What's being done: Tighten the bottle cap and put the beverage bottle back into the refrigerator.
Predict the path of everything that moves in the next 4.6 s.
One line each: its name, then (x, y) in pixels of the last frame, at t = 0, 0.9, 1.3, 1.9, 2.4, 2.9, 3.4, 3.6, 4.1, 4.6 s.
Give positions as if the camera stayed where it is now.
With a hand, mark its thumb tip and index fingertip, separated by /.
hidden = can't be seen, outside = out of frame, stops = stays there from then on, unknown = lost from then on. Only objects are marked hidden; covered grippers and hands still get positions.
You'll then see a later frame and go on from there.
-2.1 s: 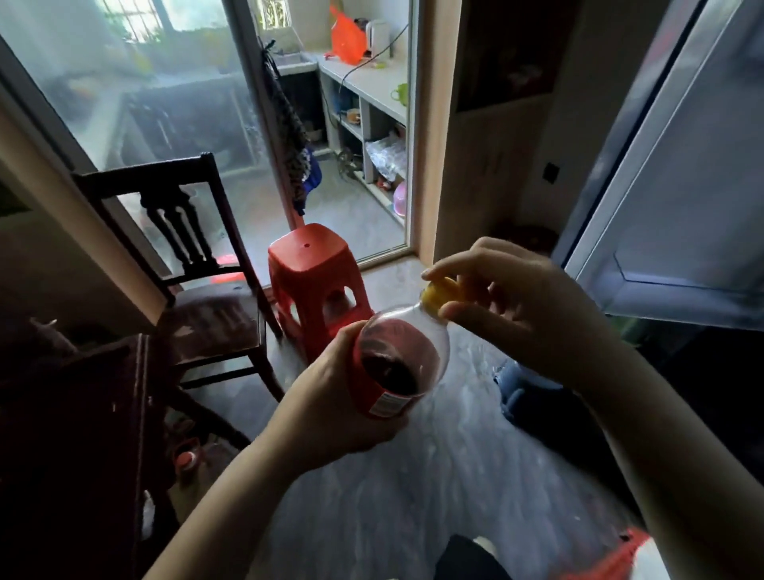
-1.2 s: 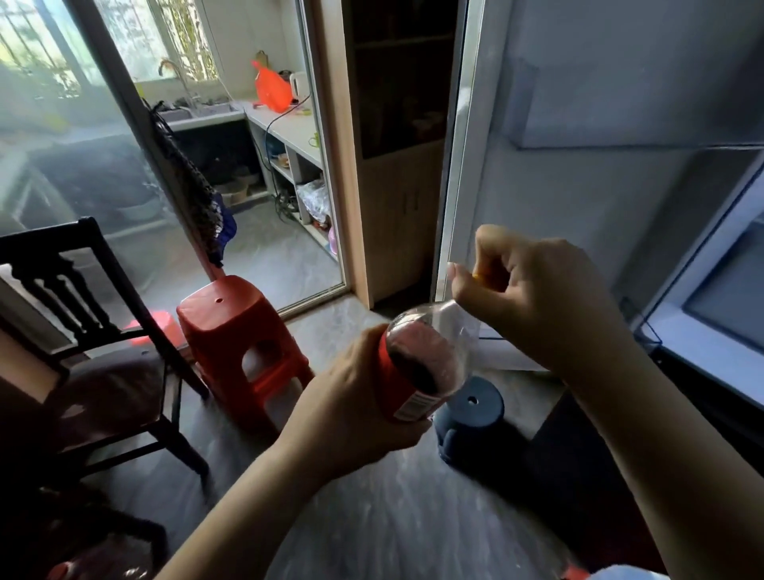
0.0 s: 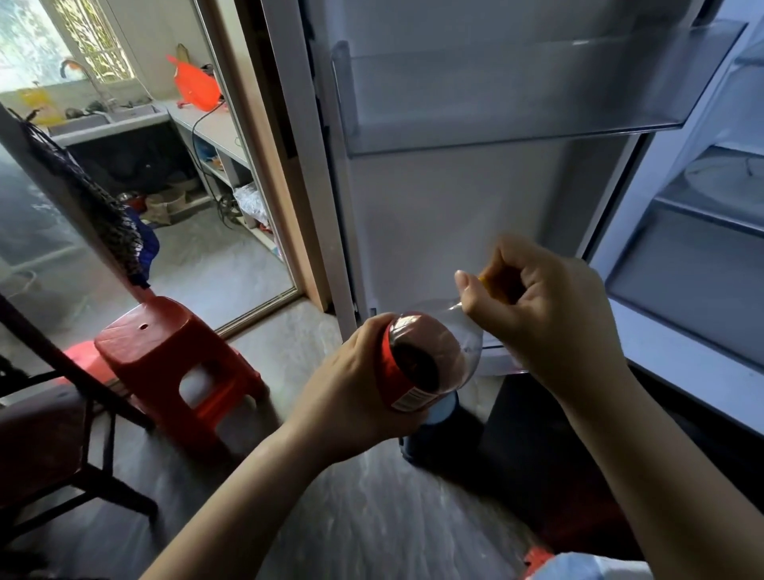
cola bottle with red label: (427, 356) (528, 289) (513, 294) (513, 292) (524, 295) (524, 295) (524, 295) hidden hidden hidden
yellow bottle cap: (498, 285) (577, 224) (535, 237) (532, 224) (535, 232) (535, 232) (535, 232) hidden hidden hidden
refrigerator door: (489, 167) (489, 167) (489, 167) (489, 167) (456, 177) (432, 200) (468, 229) (594, 256) outside outside
left hand: (434, 415)/(413, 319) (436, 388)/(422, 332) (432, 393)/(424, 334) (428, 393)/(423, 335) (404, 393)/(403, 338) (386, 428)/(400, 369) (407, 422)/(443, 380) (490, 470)/(560, 447) (717, 557)/outside outside
right hand: (459, 278)/(496, 300) (544, 234)/(572, 226) (513, 248)/(536, 245) (512, 235)/(543, 221) (467, 348)/(467, 313) (453, 402)/(451, 351) (533, 457)/(538, 402) (612, 486)/(629, 428) outside outside

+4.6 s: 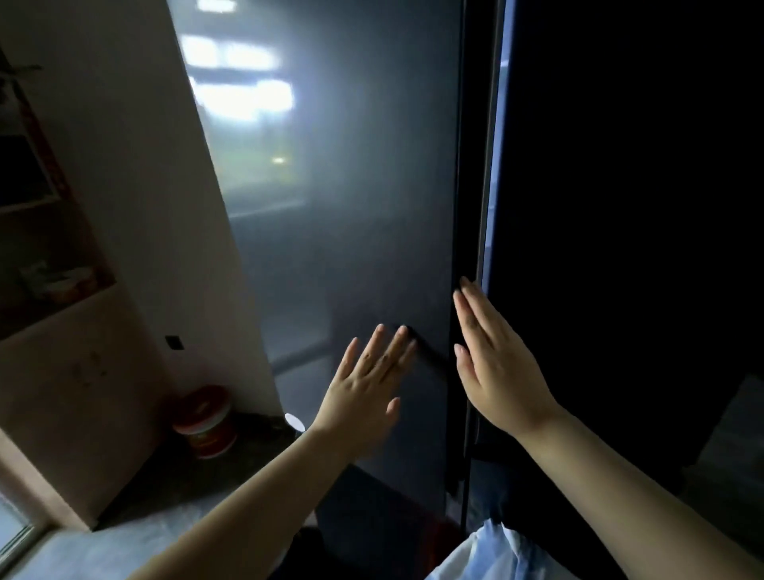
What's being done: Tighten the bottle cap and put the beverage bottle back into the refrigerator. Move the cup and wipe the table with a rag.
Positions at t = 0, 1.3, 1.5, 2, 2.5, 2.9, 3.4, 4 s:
refrigerator door: (352, 239) (357, 213) (357, 213) (357, 213) hidden hidden hidden hidden
left hand: (393, 407)/(406, 339) (420, 343)/(420, 295) (348, 353)/(340, 313) outside unknown
right hand: (458, 341)/(460, 289) (456, 318)/(461, 274) (389, 338)/(392, 301) outside unknown

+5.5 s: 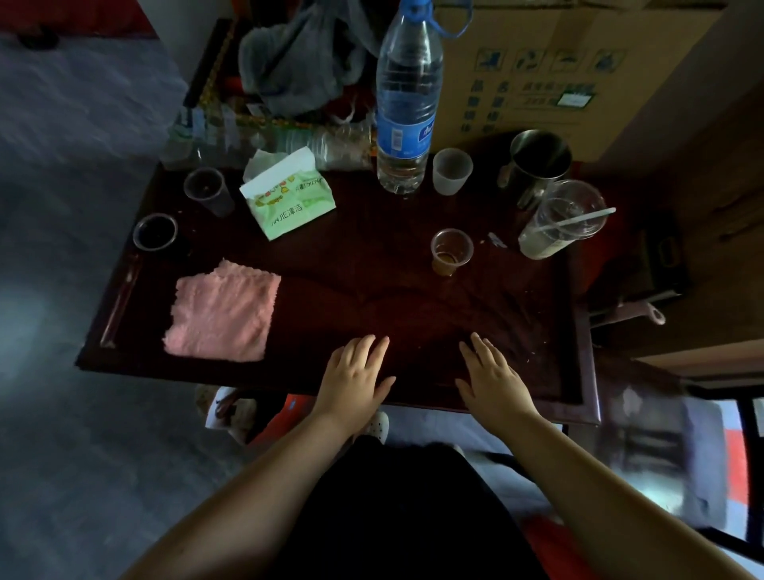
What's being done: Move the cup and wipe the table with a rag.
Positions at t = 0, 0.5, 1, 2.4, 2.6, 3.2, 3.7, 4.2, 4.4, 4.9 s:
small clear plastic cup with amber drink: (450, 251) (450, 251) (446, 249) (536, 282) (536, 281) (541, 285) stops
pink rag: (223, 313) (223, 313) (223, 313) (223, 313) (223, 313) (223, 313) (223, 313) (218, 310) (218, 309) (311, 306)
left hand: (391, 376)/(378, 347) (389, 375)/(378, 347) (389, 374)/(379, 344) (389, 375)/(378, 350) (389, 376)/(377, 351) (386, 381)/(380, 349) (339, 366)/(337, 332) (262, 335)/(245, 294) (258, 332)/(245, 295) (362, 325)/(342, 290)
right hand: (455, 372)/(463, 334) (458, 322)/(470, 293) (428, 257)/(448, 214) (521, 288)/(541, 260) (514, 289)/(547, 252) (430, 385)/(454, 359) (431, 392)/(452, 365) (429, 387)/(452, 365) stops

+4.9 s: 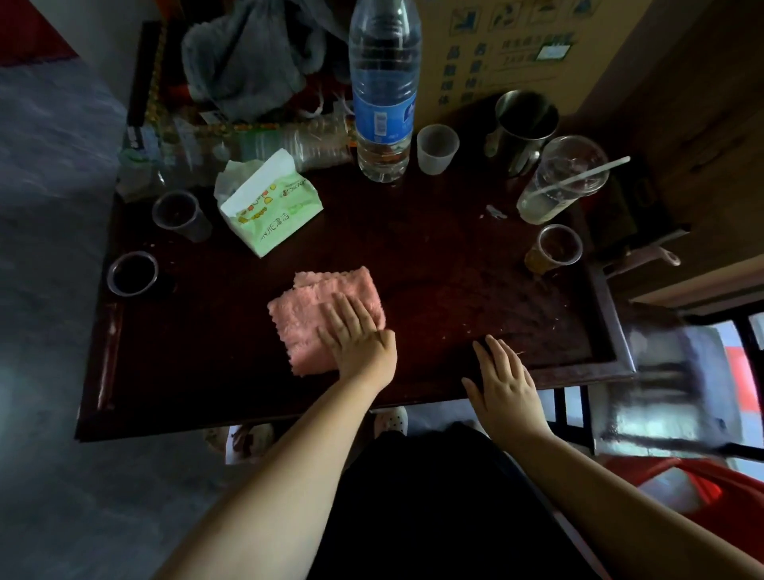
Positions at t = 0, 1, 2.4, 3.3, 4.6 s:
pink rag: (325, 319) (369, 249) (407, 244) (429, 227) (437, 238)
left hand: (381, 328)/(351, 295) (412, 273)/(398, 226) (435, 271)/(442, 232) (461, 247)/(462, 212) (468, 260)/(470, 225)
right hand: (464, 375)/(479, 350) (480, 350)/(503, 320) stops

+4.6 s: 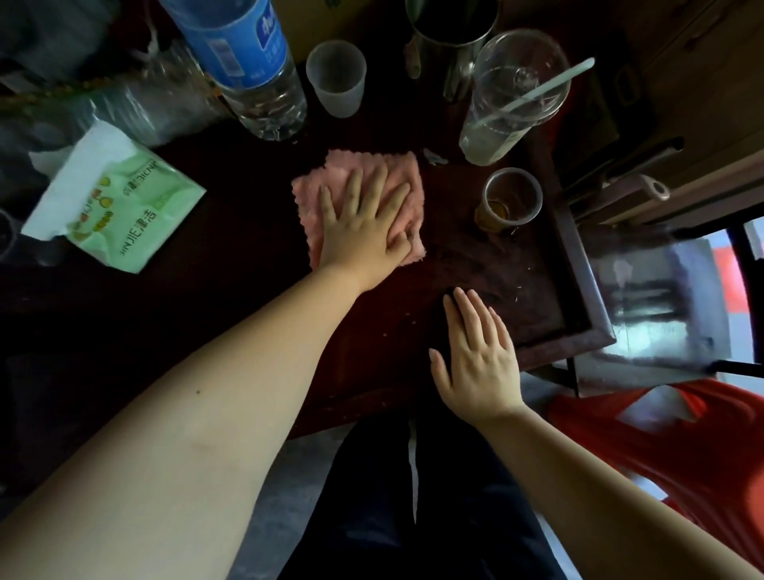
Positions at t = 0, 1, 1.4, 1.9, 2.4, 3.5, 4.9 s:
pink rag: (359, 209) (340, 198) (341, 239) (307, 290) (328, 275) (271, 306) (91, 402)
left hand: (404, 231)/(402, 182) (391, 210)/(378, 160) (390, 262)/(385, 212) (347, 315)/(343, 262) (370, 297)/(370, 245) (291, 330)/(296, 302) (152, 386)/(121, 339)

